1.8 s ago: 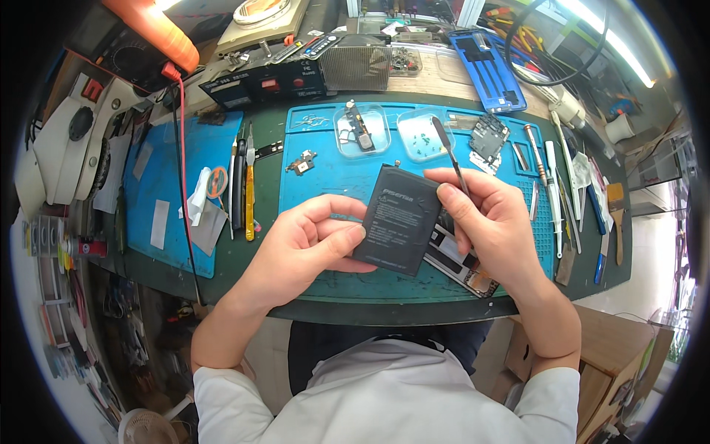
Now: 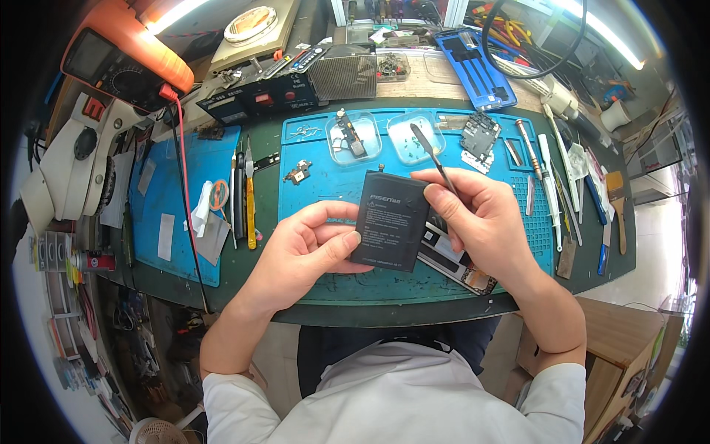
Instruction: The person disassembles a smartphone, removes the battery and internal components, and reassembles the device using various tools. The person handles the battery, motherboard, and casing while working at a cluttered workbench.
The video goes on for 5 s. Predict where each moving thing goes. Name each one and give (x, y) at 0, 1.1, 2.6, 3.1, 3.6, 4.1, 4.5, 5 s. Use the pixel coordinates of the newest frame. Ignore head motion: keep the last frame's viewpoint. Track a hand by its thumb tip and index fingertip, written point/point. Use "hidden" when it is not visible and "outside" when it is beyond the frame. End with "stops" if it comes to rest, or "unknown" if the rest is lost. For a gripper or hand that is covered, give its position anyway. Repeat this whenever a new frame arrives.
black phone battery: (392, 221) (303, 223) (301, 223) (302, 223) (300, 224) (331, 239) stops
thin metal spudger: (438, 166) (446, 182) (460, 166) (559, 185) (480, 125) (494, 219) (385, 262) (406, 266)
right hand: (427, 193)/(412, 182) (427, 221)/(395, 204) (468, 169)/(416, 183) (512, 170)/(491, 144) (498, 181)/(478, 141) (511, 236)/(493, 213) (415, 282)/(383, 258) (431, 278)/(395, 261)

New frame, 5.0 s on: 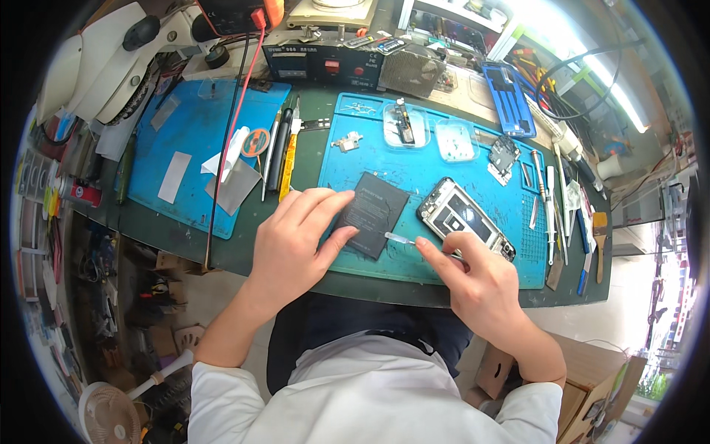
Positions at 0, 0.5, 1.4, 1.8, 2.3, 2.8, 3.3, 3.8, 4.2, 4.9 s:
black phone battery: (372, 215) (372, 215) (372, 215) (372, 215) (368, 215) (494, 252) (526, 171) (535, 180) stops
thin metal spudger: (430, 249) (427, 220) (428, 246) (394, 219) (535, 227) (538, 240) stops
opened smartphone: (465, 224) (465, 224) (465, 224) (465, 224) (465, 224) (465, 224) (459, 233) (443, 195) (453, 199) (445, 199)
left hand: (346, 227)/(351, 195) (348, 230)/(356, 195) (317, 205)/(331, 172) (319, 206)/(326, 173) (362, 239)/(361, 172) (457, 290)/(508, 223) (439, 248)/(462, 200) (447, 187)/(446, 153) (440, 200)/(450, 159) (440, 197)/(446, 159)
right hand: (448, 265)/(424, 241) (450, 249)/(424, 218) (456, 274)/(424, 239) (422, 252)/(386, 213) (535, 232)/(537, 222) (505, 260)/(499, 236) (536, 162)/(544, 158) (498, 205)/(511, 201) (478, 190)/(492, 188) (468, 186)/(477, 179)

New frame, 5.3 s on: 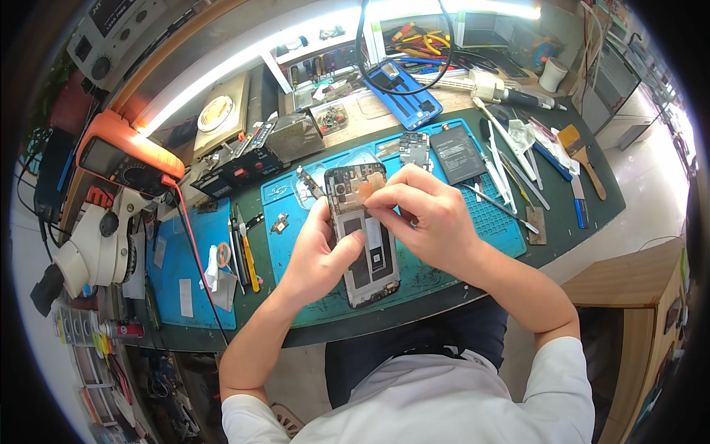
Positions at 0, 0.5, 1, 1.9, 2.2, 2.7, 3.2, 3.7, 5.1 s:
opened smartphone: (364, 234) (365, 238) (364, 241) (349, 226) (338, 213) (330, 209) (331, 211) (287, 213) (330, 222)
left hand: (360, 235)/(356, 197) (360, 236)/(358, 200) (362, 242)/(361, 205) (336, 216)/(344, 187) (326, 212)/(332, 171) (308, 208)/(330, 161) (295, 195)/(336, 160) (256, 206)/(284, 165) (294, 212)/(282, 162)
right hand: (377, 210)/(375, 203) (378, 212)/(377, 207) (379, 213)/(382, 208) (376, 255)/(363, 246) (385, 301)/(385, 298) (385, 306)/(388, 303) (393, 260)/(393, 250) (373, 247)/(358, 233) (483, 184)/(492, 182)

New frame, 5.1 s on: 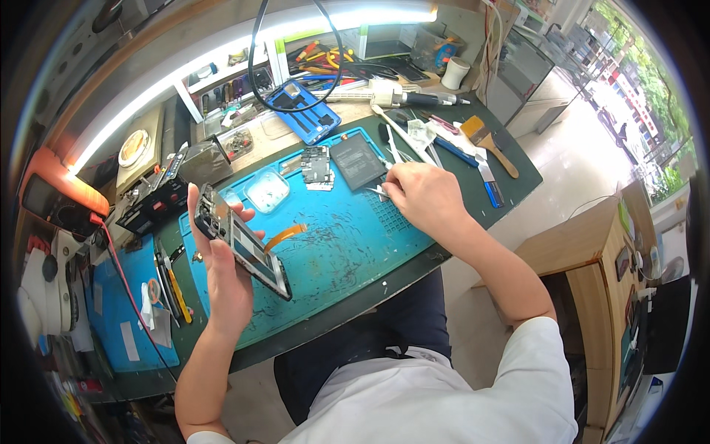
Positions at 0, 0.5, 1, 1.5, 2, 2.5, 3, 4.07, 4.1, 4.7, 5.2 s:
black phone battery: (357, 161) (349, 148) stops
opened smartphone: (242, 241) (244, 244) (238, 224) (244, 237) (242, 240) (238, 242) (233, 242) (233, 243) (233, 243) (231, 244) (221, 246)
narrow razor blade: (382, 193) (380, 191) (337, 192) (273, 196) (269, 211) (266, 213) hidden hidden hidden (261, 226) hidden
left hand: (206, 235)/(194, 190) (227, 225)/(191, 192) (216, 214)/(204, 196) (225, 235)/(201, 198) (232, 246)/(201, 205) (211, 248)/(191, 217) (209, 250)/(186, 218) (211, 251)/(182, 213) (211, 251)/(182, 213) (212, 254)/(179, 213) (241, 257)/(159, 219)
right hand: (387, 184)/(397, 181) (376, 174)/(390, 171) (392, 172)/(396, 166) (289, 197)/(279, 191) (292, 219)/(280, 208) (289, 223)/(275, 212) (294, 230)/(275, 216) (290, 230)/(273, 217) (289, 230)/(272, 217) (272, 235)/(273, 229) (271, 255)/(270, 246)

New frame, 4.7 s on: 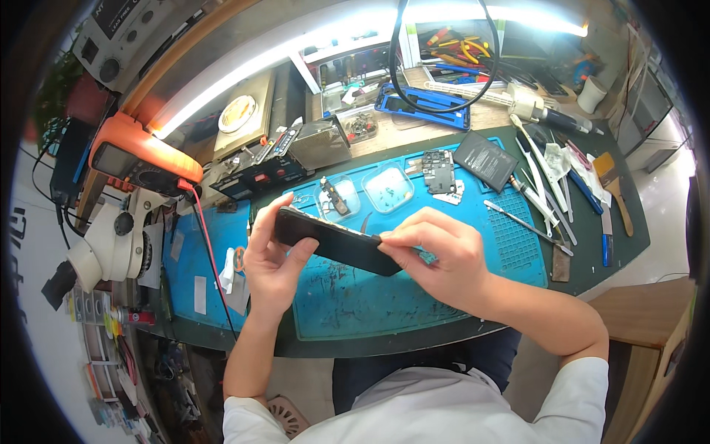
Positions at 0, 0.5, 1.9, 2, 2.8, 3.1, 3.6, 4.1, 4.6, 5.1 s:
opened smartphone: (338, 241) (328, 244) (325, 246) (326, 246) (331, 249) (330, 248) (337, 253) (343, 250) stops
narrow razor blade: (378, 236) hidden (365, 264) (373, 257) (491, 254) stops
left hand: (315, 243)/(285, 194) (346, 257)/(261, 199) (343, 261)/(272, 203) (339, 258)/(271, 202) (320, 257)/(259, 203) (317, 255)/(258, 202) (330, 264)/(268, 206) (347, 257)/(282, 202) (358, 257)/(292, 200) (348, 251)/(285, 199)
right hand: (386, 244)/(389, 239) (380, 265)/(383, 258) (377, 270)/(378, 261) (381, 262)/(382, 255) (559, 226)/(559, 216) (606, 201)/(609, 184) (630, 136)/(627, 98) (231, 43)/(195, 33) (214, 41)/(200, 35) (184, 44)/(204, 32)

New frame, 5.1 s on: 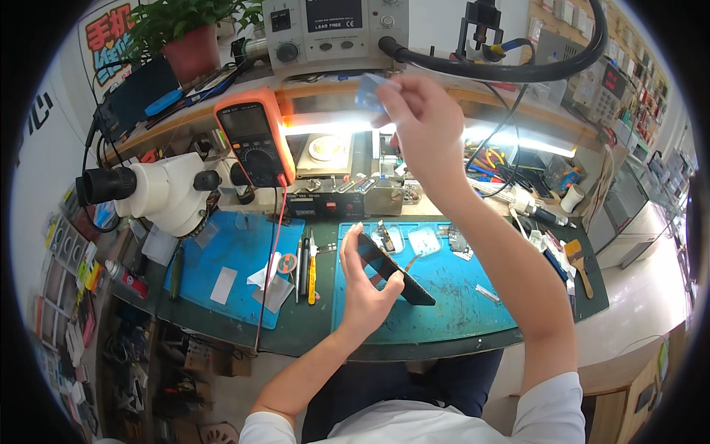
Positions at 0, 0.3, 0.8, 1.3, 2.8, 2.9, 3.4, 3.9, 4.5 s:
opened smartphone: (395, 271) (394, 270) (384, 274) (381, 273) (393, 271) (403, 266) (448, 265) (456, 272) (453, 273)
blue and white pry card: (373, 92) (429, 242) (412, 304) (411, 303) (420, 276) (440, 274) (468, 274) (488, 257) (486, 263)
left hand: (395, 275)/(358, 225) (396, 273)/(355, 226) (392, 283)/(345, 232) (390, 285)/(342, 235) (392, 282)/(359, 229) (398, 276)/(378, 222) (440, 278)/(461, 235) (465, 284)/(470, 237) (474, 284)/(433, 242)
right hand: (379, 90)/(382, 87) (433, 254)/(441, 239) (416, 308)/(426, 304) (415, 307)/(423, 304) (424, 281)/(431, 281) (431, 274)/(438, 271) (460, 278)/(466, 275) (483, 266)/(485, 258) (496, 275)/(487, 263)

